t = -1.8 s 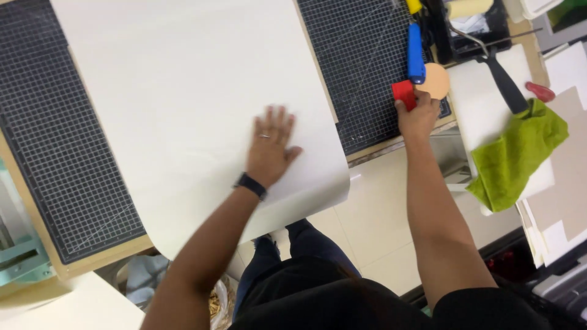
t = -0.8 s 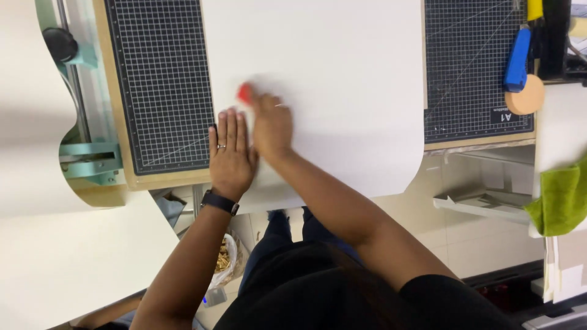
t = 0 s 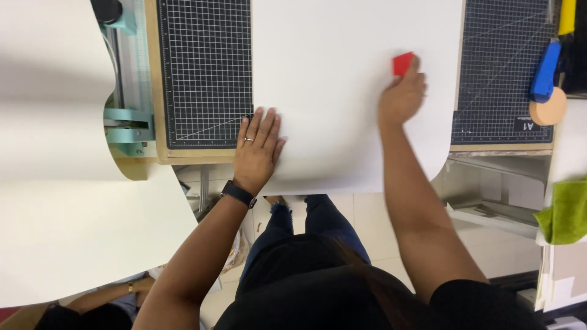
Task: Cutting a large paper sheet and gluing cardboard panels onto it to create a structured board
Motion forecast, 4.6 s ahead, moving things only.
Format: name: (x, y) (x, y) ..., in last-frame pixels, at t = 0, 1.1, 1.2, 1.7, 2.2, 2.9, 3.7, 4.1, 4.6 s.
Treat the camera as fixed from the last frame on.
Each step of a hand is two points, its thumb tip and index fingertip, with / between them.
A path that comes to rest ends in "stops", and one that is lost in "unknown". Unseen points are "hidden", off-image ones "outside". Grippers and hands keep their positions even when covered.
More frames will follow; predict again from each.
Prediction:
small red plastic squeegee: (404, 64) (318, 51) (266, 70) (303, 68) (295, 83) outside outside outside outside
left hand: (285, 140)/(280, 115) (288, 122)/(289, 112) (292, 116)/(291, 105) (320, 107)/(325, 92) (317, 110)/(320, 91) (315, 113)/(314, 94) (306, 116)/(304, 98) stops
right hand: (389, 78)/(405, 62) (333, 69)/(337, 52) (291, 74)/(281, 51) (324, 70)/(316, 53) (319, 79)/(309, 74) outside outside outside outside

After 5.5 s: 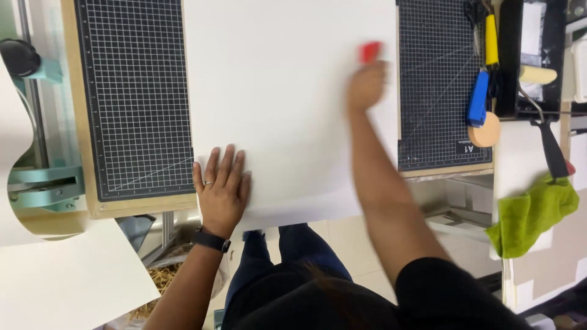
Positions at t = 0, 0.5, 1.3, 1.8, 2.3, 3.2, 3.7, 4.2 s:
small red plastic squeegee: (370, 52) (392, 73) (207, 131) (260, 113) (420, 124) outside (363, 53) (366, 132)
left hand: (248, 174)/(245, 154) (245, 176)/(242, 156) (229, 183)/(226, 167) (227, 185)/(222, 170) (239, 168)/(236, 164) (360, 85)/(353, 53) (343, 66)/(335, 39) (343, 65)/(336, 38)
right hand: (365, 71)/(377, 60) (379, 83)/(397, 70) (226, 146)/(220, 121) (275, 133)/(281, 120) (417, 134)/(435, 119) outside (374, 62)/(366, 48) (381, 136)/(369, 123)

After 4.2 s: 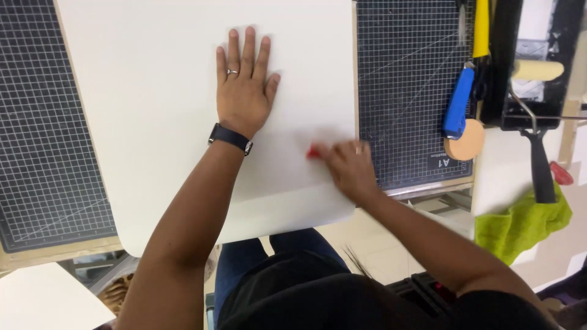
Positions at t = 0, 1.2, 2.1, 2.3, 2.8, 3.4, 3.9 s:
small red plastic squeegee: (316, 151) outside outside outside outside outside outside
left hand: (279, 73)/(268, 39) (220, 67)/(181, 25) (189, 72)/(147, 32) (178, 72)/(134, 34) (171, 71)/(129, 33) (167, 70)/(136, 37) (163, 76)/(130, 40)
right hand: (333, 155)/(317, 142) outside outside outside outside outside (297, 7)/outside

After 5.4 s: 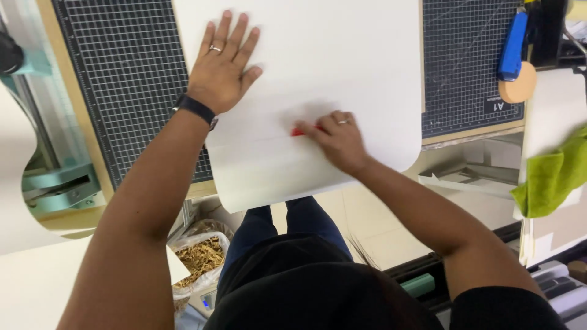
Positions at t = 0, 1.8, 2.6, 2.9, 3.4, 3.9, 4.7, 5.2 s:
small red plastic squeegee: (303, 130) hidden (313, 109) outside outside (234, 7) (250, 103) (217, 40)
left hand: (262, 68)/(260, 28) (313, 71)/(301, 34) (295, 100)/(277, 66) (295, 149)/(281, 116) (289, 170)/(272, 140) (284, 175)/(269, 144) (278, 175)/(266, 148) (268, 179)/(258, 153)

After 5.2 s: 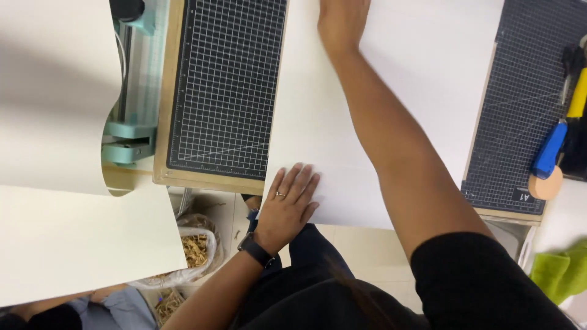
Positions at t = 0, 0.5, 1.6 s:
small red plastic squeegee: (315, 62) outside (353, 136)
left hand: (318, 200)/(319, 173) (313, 200)/(310, 171) (285, 133)/(266, 105)

